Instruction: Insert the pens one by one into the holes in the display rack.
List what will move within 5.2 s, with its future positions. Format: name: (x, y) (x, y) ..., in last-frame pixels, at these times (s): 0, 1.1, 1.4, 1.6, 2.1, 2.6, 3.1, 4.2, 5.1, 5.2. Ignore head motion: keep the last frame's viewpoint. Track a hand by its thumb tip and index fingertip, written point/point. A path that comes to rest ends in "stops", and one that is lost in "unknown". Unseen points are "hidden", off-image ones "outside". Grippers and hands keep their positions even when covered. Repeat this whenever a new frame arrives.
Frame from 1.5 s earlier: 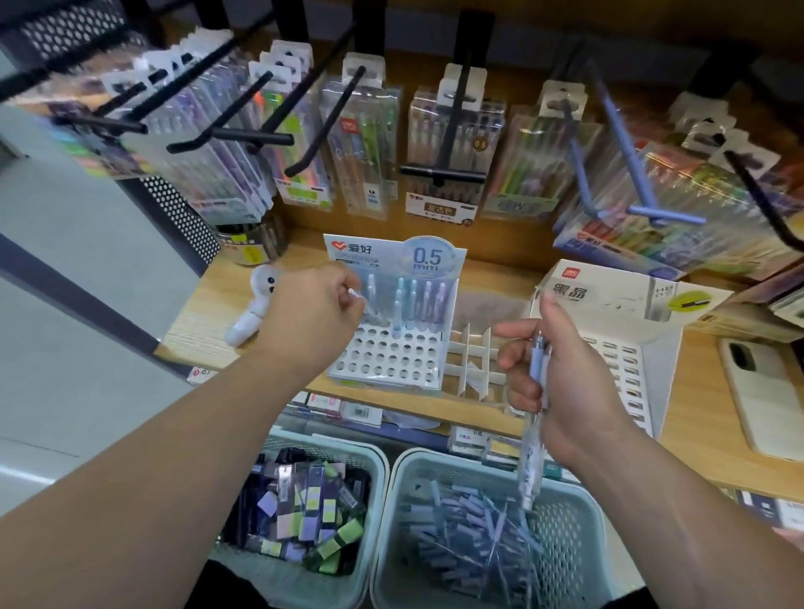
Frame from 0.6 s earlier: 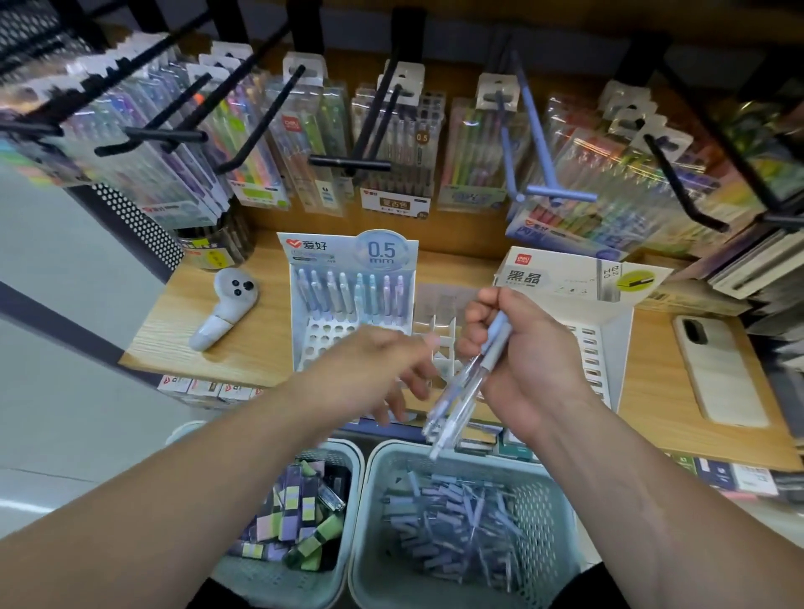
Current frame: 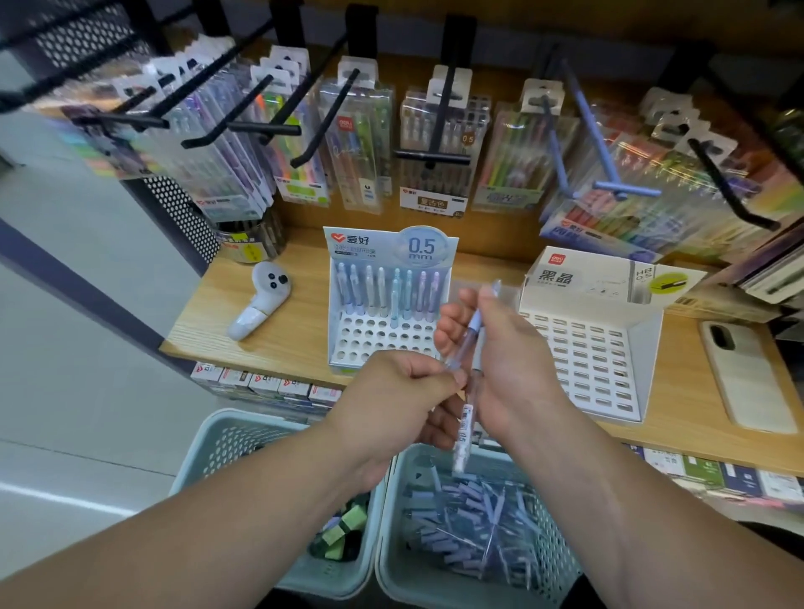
blue gel pen: (462, 352) (333, 304) (318, 306) (331, 306) (339, 297) stops
white gel pen: (470, 402) (500, 422) (504, 425) (506, 429) (500, 405) (476, 371) (433, 323) (359, 289) (365, 291) (364, 293)
left hand: (463, 378)/(467, 397) (303, 292)/(320, 293) (303, 292)/(312, 290) (315, 287)/(321, 286) (335, 280)/(330, 266) (350, 288)/(337, 240) (386, 343)/(392, 348) (350, 268)/(353, 280) (366, 289)/(362, 280) (377, 286)/(361, 277)
right hand: (481, 287)/(456, 295) (500, 310)/(478, 310) (497, 304)/(476, 309) (501, 304)/(478, 310) (507, 306)/(501, 315) (504, 300)/(496, 295) (475, 284)/(455, 281) (442, 322)/(444, 338) stops

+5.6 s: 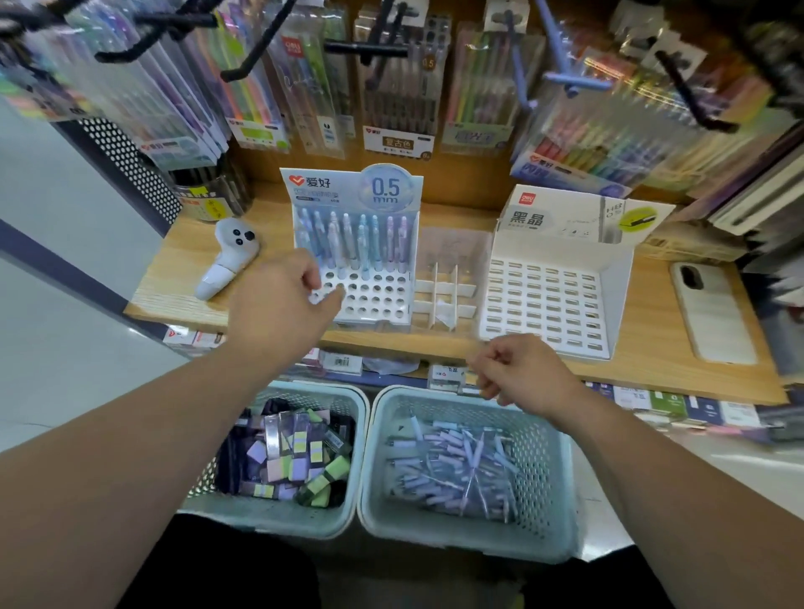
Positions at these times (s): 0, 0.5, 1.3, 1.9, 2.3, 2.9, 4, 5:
bunch of pastel pens: hidden (462, 466) (447, 459) (444, 468) (441, 472) (453, 468) (581, 463) (615, 334)
blue gel pen: hidden hidden hidden hidden hidden hidden (477, 450) (368, 223)
left hand: (341, 289)/(314, 291) (370, 447)/(350, 443) (375, 446)/(359, 436) (373, 445)/(360, 427) (375, 444)/(360, 426) (375, 444)/(360, 428) (465, 465)/(465, 445) (315, 261)/(321, 281)
right hand: (470, 356)/(476, 375) (477, 456)/(493, 435) (440, 491)/(462, 438) (435, 507)/(463, 483) (438, 521)/(450, 499) (455, 499)/(464, 474) (557, 504)/(572, 494) (534, 360)/(547, 333)

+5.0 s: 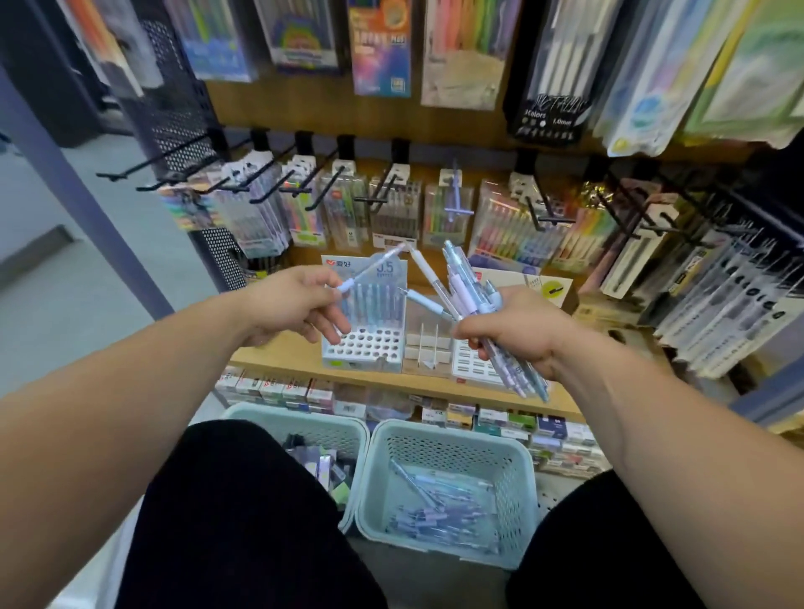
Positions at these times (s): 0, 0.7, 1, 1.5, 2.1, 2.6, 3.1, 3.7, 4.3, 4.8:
bunch of pastel pens: (487, 320) (442, 309) (430, 309) (433, 316) (441, 321) (446, 319) (442, 313) (441, 314) (445, 312) (468, 293)
blue gel pen: (368, 270) (332, 267) (335, 272) (326, 268) (332, 304) (335, 306) (335, 294) (338, 303) stops
light blue gel pen: (440, 310) (407, 296) (397, 294) (399, 297) (407, 304) (412, 301) (409, 295) (394, 294) (398, 323) (362, 306)
white gel pen: (433, 279) (403, 284) (395, 283) (400, 291) (406, 296) (411, 293) (409, 284) (414, 279) (418, 278) (451, 256)
left hand: (341, 292)/(343, 302) (324, 284)/(331, 294) (329, 276)/(340, 284) (329, 263)/(333, 271) (340, 285)/(331, 291) (332, 294)/(333, 293) (336, 286)/(334, 273) (386, 288)/(394, 294) (400, 341)/(402, 320) (365, 311)/(355, 319)
right hand: (451, 337)/(462, 329) (414, 324)/(424, 315) (406, 324)/(418, 318) (402, 327)/(418, 333) (414, 334)/(427, 335) (420, 332)/(432, 330) (413, 327)/(426, 325) (410, 319)/(415, 313) (414, 321)/(419, 312) (445, 300)/(449, 293)

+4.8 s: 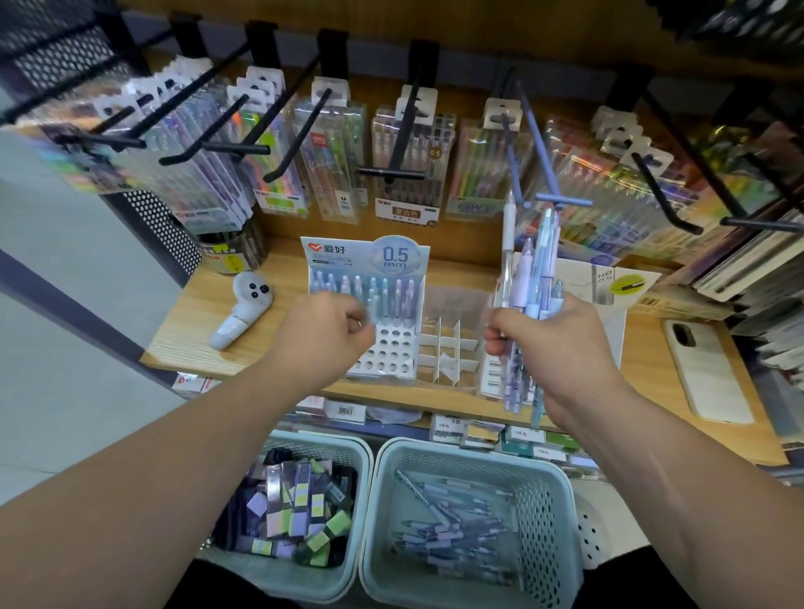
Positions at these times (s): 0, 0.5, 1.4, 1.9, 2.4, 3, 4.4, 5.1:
bunch of pastel pens: (530, 311) (528, 309) (553, 309) (547, 314) (502, 350) (502, 340) (524, 334) (527, 331)
light blue gel pen: (366, 320) (368, 303) stops
white gel pen: (506, 251) (501, 250) (532, 256) (519, 260) (455, 298) (420, 319) (356, 307) (354, 305)
left hand: (369, 323)/(356, 339) (373, 301)/(367, 320) (378, 298)/(377, 312) (387, 305)/(376, 313) (453, 303)/(459, 330) (414, 325)/(431, 336) (348, 290)/(348, 292) (349, 300)/(336, 292)
right hand: (494, 320)/(500, 308) (491, 320)/(496, 313) (513, 316)/(519, 314) (504, 327)/(511, 326) (456, 368)/(458, 356) (452, 324)/(458, 318) (475, 322)/(485, 319) (478, 322)/(488, 320)

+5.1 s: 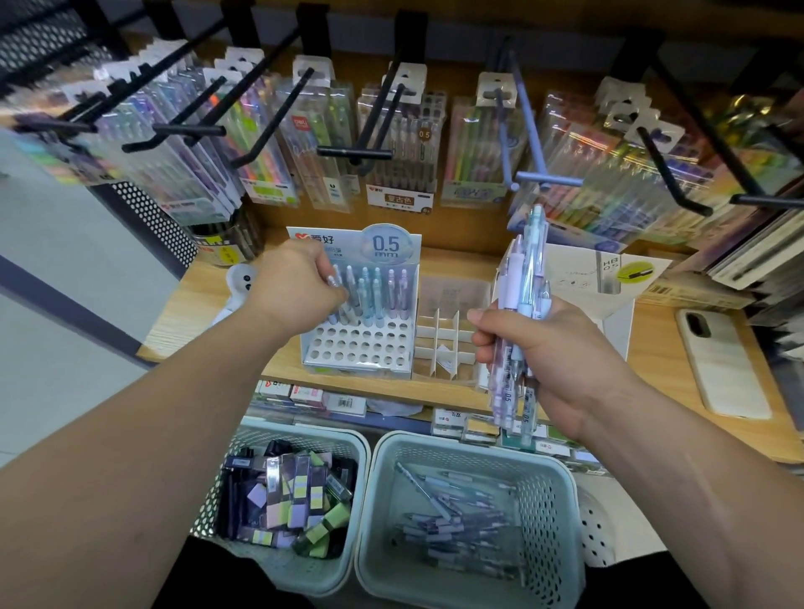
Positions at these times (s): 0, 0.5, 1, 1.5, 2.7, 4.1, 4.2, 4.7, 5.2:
bunch of pastel pens: (520, 324) (512, 330) (469, 361) (479, 345) (520, 342) (518, 344) (511, 343) (518, 321) (511, 343)
lilac gel pen: hidden (490, 343) (450, 368) (416, 327) (376, 292) hidden hidden hidden (390, 294)
lilac gel pen: hidden hidden hidden (463, 346) (505, 345) (501, 350) (494, 352) (431, 285) (452, 345)
left hand: (340, 291)/(325, 284) (359, 276)/(341, 273) (455, 334)/(438, 347) (394, 277)/(401, 281) (375, 291)/(374, 301) (426, 274)/(414, 286) (467, 286)/(462, 310) (407, 262)/(413, 266) (455, 342)/(447, 335)
right hand: (468, 314)/(480, 312) (460, 329)/(466, 326) (416, 371)/(415, 363) (425, 342)/(427, 339) (470, 341)/(477, 334) (461, 349)/(483, 335) (452, 357)/(471, 340) (465, 317)/(467, 318) (457, 333)/(464, 344)

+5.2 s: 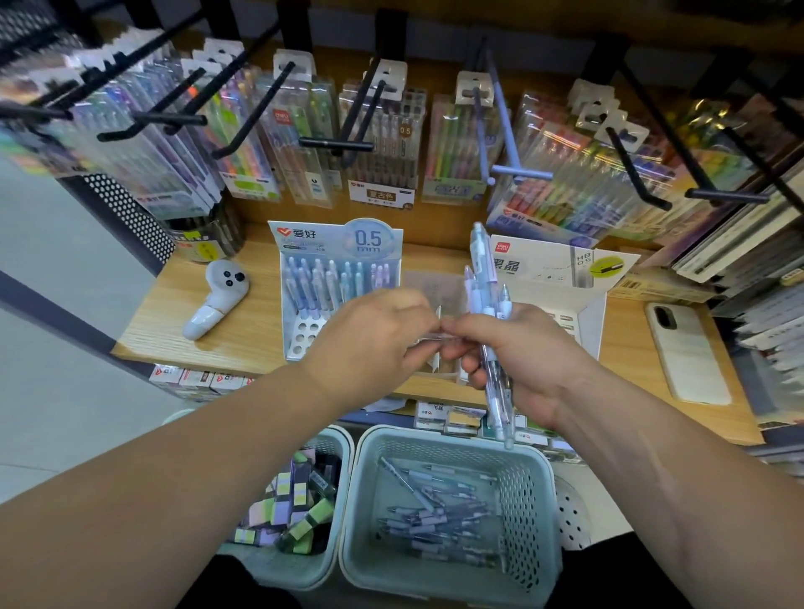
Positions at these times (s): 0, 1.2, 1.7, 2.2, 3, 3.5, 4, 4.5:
bunch of pastel pens: (490, 333) (526, 316) (509, 315) (471, 322) (441, 326) (432, 316) (453, 321) (452, 320)
lilac gel pen: (433, 337) (376, 283) hidden hidden hidden (376, 295) stops
blue gel pen: hidden (518, 328) (500, 339) (439, 320) (371, 329) (302, 334) (281, 298) (281, 298)
left hand: (437, 334)/(428, 327) (393, 289)/(381, 256) (421, 269)/(414, 286) (424, 291)/(424, 298) (382, 338)/(385, 308) (313, 308)/(316, 291) (278, 282)/(274, 293) (277, 281)/(271, 287)
right hand: (438, 324)/(444, 335) (471, 300)/(483, 309) (461, 318)/(470, 321) (417, 318)/(419, 318) (394, 338)/(400, 338) (377, 329)/(391, 329) (415, 339)/(416, 330) (417, 343)/(413, 328)

